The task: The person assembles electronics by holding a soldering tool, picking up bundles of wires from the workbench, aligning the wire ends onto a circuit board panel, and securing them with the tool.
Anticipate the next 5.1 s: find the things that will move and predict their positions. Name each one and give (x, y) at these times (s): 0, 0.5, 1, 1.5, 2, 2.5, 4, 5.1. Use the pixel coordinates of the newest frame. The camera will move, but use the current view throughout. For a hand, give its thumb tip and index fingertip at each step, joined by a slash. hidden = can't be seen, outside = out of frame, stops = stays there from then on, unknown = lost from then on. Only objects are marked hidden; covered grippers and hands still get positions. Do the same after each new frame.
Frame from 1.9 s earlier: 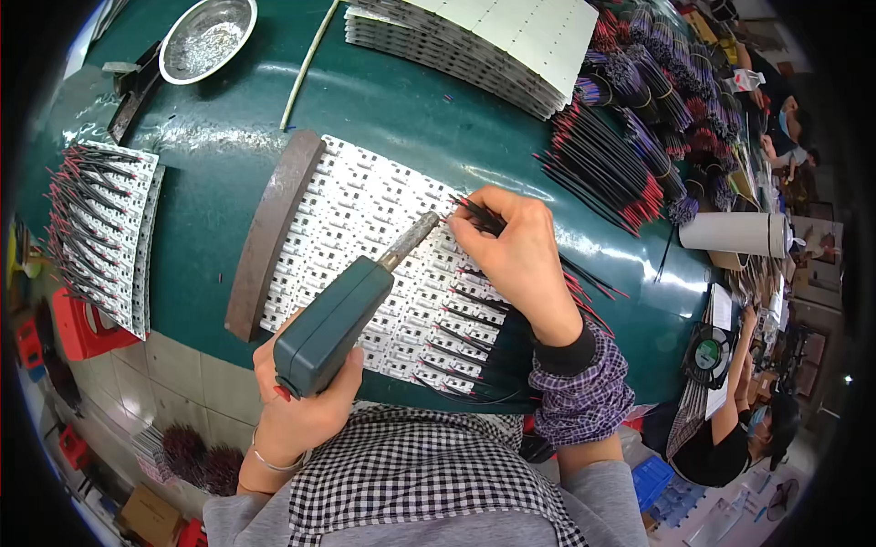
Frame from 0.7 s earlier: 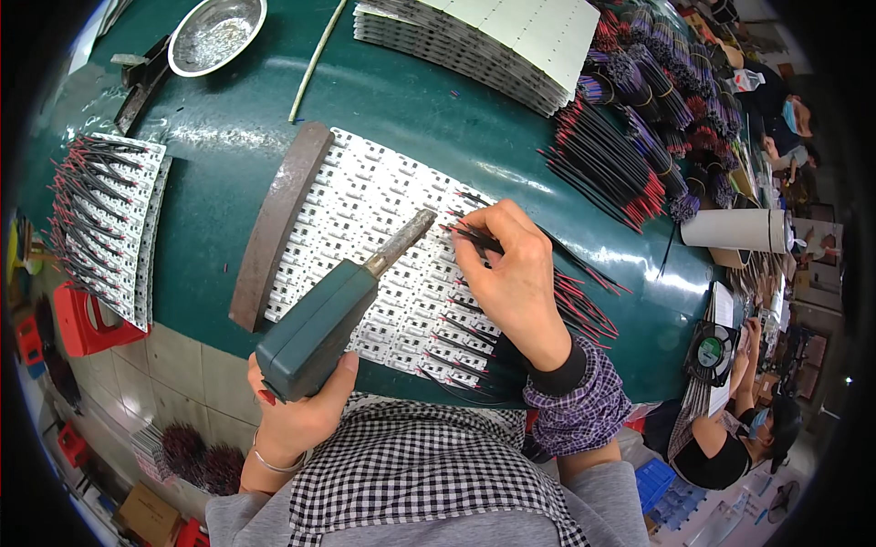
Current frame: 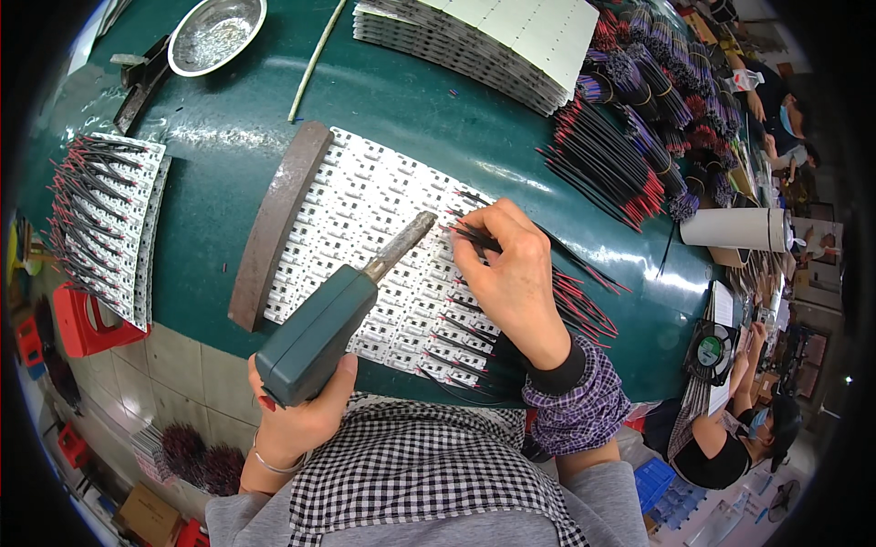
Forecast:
green soldering gun: (331, 316) (344, 316) (315, 321) (310, 323) (335, 328) (327, 331) (311, 342) (331, 346)
bundle of black and red wires: (490, 243) (495, 232) (511, 245) (485, 262) (482, 260) (482, 259) (480, 279) (477, 278)
left hand: (346, 372)/(343, 353) (351, 360)/(340, 333) (335, 372)/(314, 324) (336, 368)/(320, 337) (351, 371)/(339, 351) (343, 381)/(337, 367) (329, 390)/(307, 340) (342, 389)/(335, 368)
right hand: (461, 241)/(467, 229) (461, 232)/(469, 223) (476, 237)/(476, 224) (455, 256)/(457, 243) (455, 258)/(461, 246) (455, 258)/(461, 248) (447, 271)/(453, 261) (447, 268)/(455, 264)

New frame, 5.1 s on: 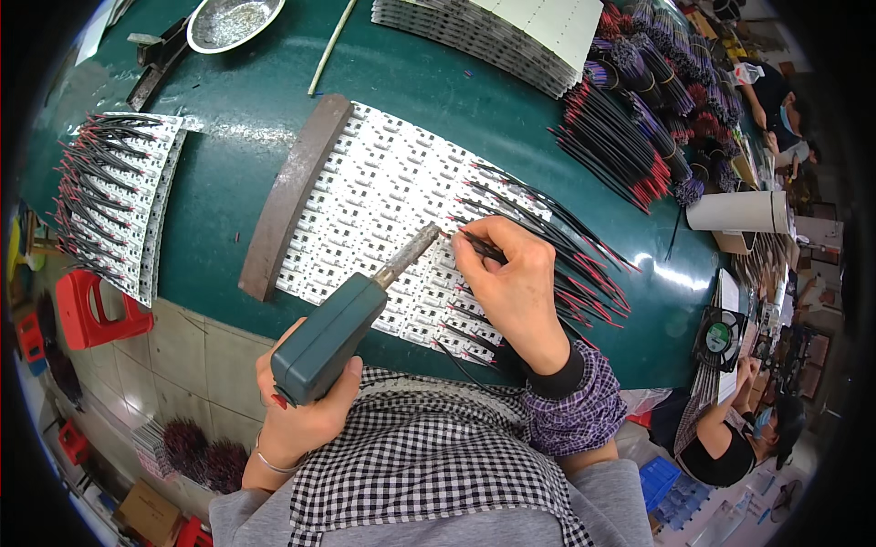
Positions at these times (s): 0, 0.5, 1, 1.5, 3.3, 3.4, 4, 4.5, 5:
green soldering gun: (342, 321) (340, 325) (321, 332) (310, 334) (318, 346) (310, 346) (305, 347) (324, 355) (333, 354)
bundle of black and red wires: (491, 252) (495, 243) (499, 246) (487, 278) (482, 265) (482, 267) (494, 274) (469, 292) (467, 291)
left hand: (353, 367)/(346, 345) (351, 366)/(343, 347) (342, 375)/(330, 351) (334, 379)/(311, 331) (339, 388)/(331, 371) (335, 391)/(326, 360) (333, 395)/(312, 351) (339, 392)/(330, 374) (343, 391)/(337, 376)
right hand: (462, 241)/(469, 238) (462, 239)/(468, 232) (466, 237)/(470, 229) (454, 260)/(460, 259) (456, 257)/(459, 254) (458, 264)/(460, 254) (464, 281)/(452, 257) (448, 278)/(448, 275) (445, 277)/(446, 273)

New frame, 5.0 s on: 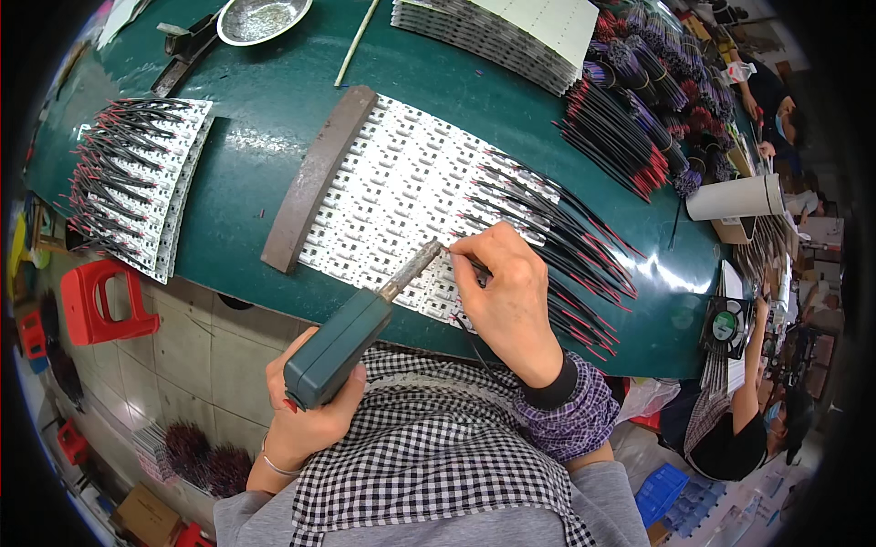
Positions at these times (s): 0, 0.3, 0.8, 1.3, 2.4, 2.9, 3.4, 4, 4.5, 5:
green soldering gun: (350, 332) (340, 338) (347, 340) (344, 337) (320, 335) (310, 301) (288, 281) (283, 294) (323, 192) (348, 192)
bundle of black and red wires: hidden hidden hidden hidden hidden (594, 153) (581, 166) (619, 109) (714, 158) (722, 189)
left hand: (359, 370)/(354, 354) (354, 375)/(347, 357) (357, 378)/(352, 364) (358, 374)/(353, 356) (350, 377)/(342, 352) (340, 343)/(314, 296) (331, 330)/(309, 285) (312, 332)/(283, 291) (304, 290)/(295, 285) (376, 290)/(372, 271)
right hand: (461, 257)/(462, 252) (463, 255)/(465, 253) (462, 253)/(460, 251) (457, 254)/(461, 252) (461, 250)/(467, 252) (584, 157)/(587, 146) (554, 147)/(562, 137) (601, 122)/(608, 108) (721, 144)/(721, 135) (730, 170)/(730, 161)

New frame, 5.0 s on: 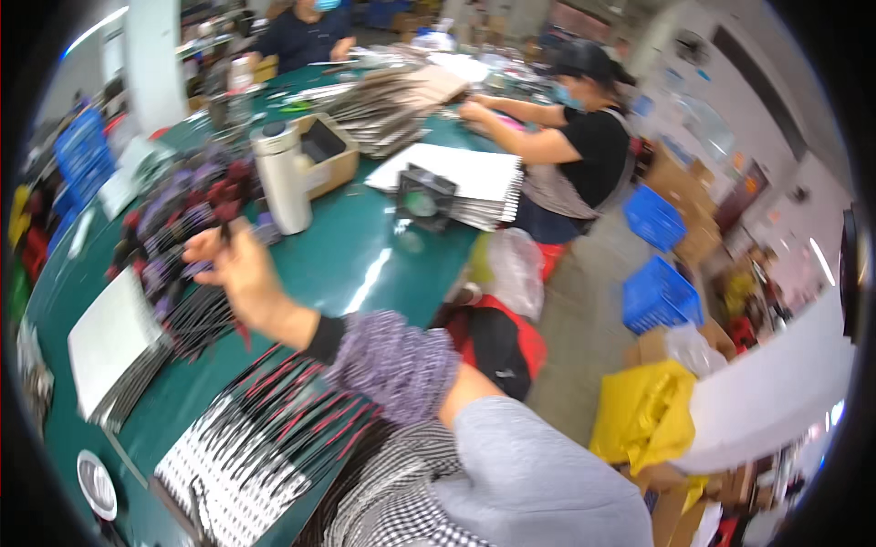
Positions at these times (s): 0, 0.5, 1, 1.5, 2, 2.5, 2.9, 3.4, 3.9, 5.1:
green soldering gun: (200, 517) outside (208, 536) (202, 543) (220, 543) outside outside outside outside outside
bundle of black and red wires: (229, 249) (209, 326) (244, 491) (271, 479) (266, 508) (270, 474) (266, 469) (266, 469) (266, 469) (264, 484)
left hand: (265, 530)/(253, 526) outside (252, 527)/(210, 524) outside/(214, 535) (248, 527)/(218, 524) outside outside outside outside outside
right hand: (210, 241)/(206, 236) (192, 316)/(199, 332) (245, 508)/(239, 497) (263, 498)/(273, 493) (256, 519)/(256, 515) (270, 494)/(270, 485) (264, 487)/(271, 480) (265, 486)/(274, 478) (266, 485)/(274, 478) (265, 494)/(251, 485)

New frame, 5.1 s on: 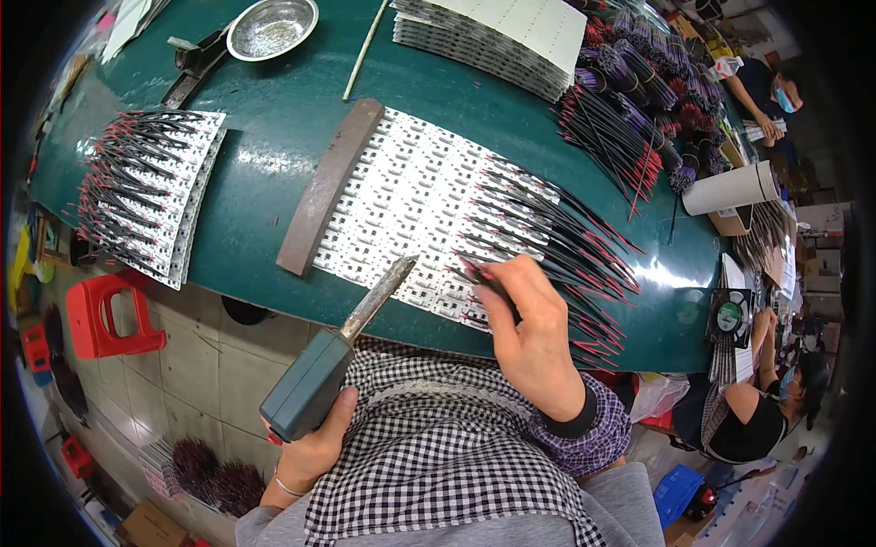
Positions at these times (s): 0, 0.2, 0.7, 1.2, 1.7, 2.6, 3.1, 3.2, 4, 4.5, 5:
green soldering gun: (320, 369) (325, 371) (333, 372) (345, 375) (341, 379) (321, 382) (324, 389) (328, 390) (340, 390) (336, 392) (345, 393)
bundle of black and red wires: (501, 293) (495, 294) (487, 294) (481, 291) (480, 291) (483, 286) (483, 310) (480, 308) (468, 310) stops
left hand: (351, 402)/(333, 370) (350, 400)/(332, 367) (358, 398)/(342, 374) (365, 399)/(355, 382) (362, 403)/(350, 388) (352, 410)/(335, 383) (348, 413)/(331, 379) (352, 411)/(336, 389) (360, 415)/(349, 394) (358, 415)/(348, 402) (359, 418)/(349, 404)
right hand: (481, 295)/(485, 273) (465, 294)/(473, 280) (459, 290)/(468, 282) (461, 290)/(470, 283) (455, 290)/(466, 282) (465, 288)/(474, 280) (457, 309)/(463, 297) (454, 308)/(464, 299) stops

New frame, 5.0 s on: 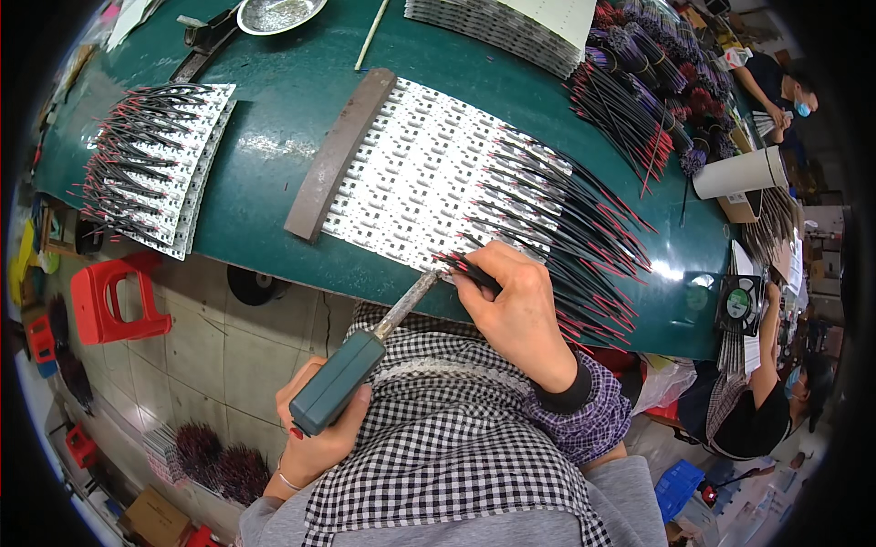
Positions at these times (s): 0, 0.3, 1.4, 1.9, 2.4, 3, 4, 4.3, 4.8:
green soldering gun: (350, 366) (299, 347) (329, 236) (351, 178) (378, 180) (385, 179) (372, 188) (348, 199) (355, 208)
bundle of black and red wires: (482, 278) (478, 276) (514, 130) (515, 136) (509, 136) (508, 135) (508, 132) (521, 118) (509, 146)
left hand: (365, 393)/(355, 378) (335, 385)/(313, 346) unknown
right hand: (461, 277)/(468, 268) (467, 281)/(470, 266) (491, 128)/(497, 123) (490, 132)/(496, 133) (485, 132)/(492, 134) (486, 131)/(495, 133) (484, 127)/(493, 133) (506, 112)/(505, 106) (487, 141)/(493, 135)

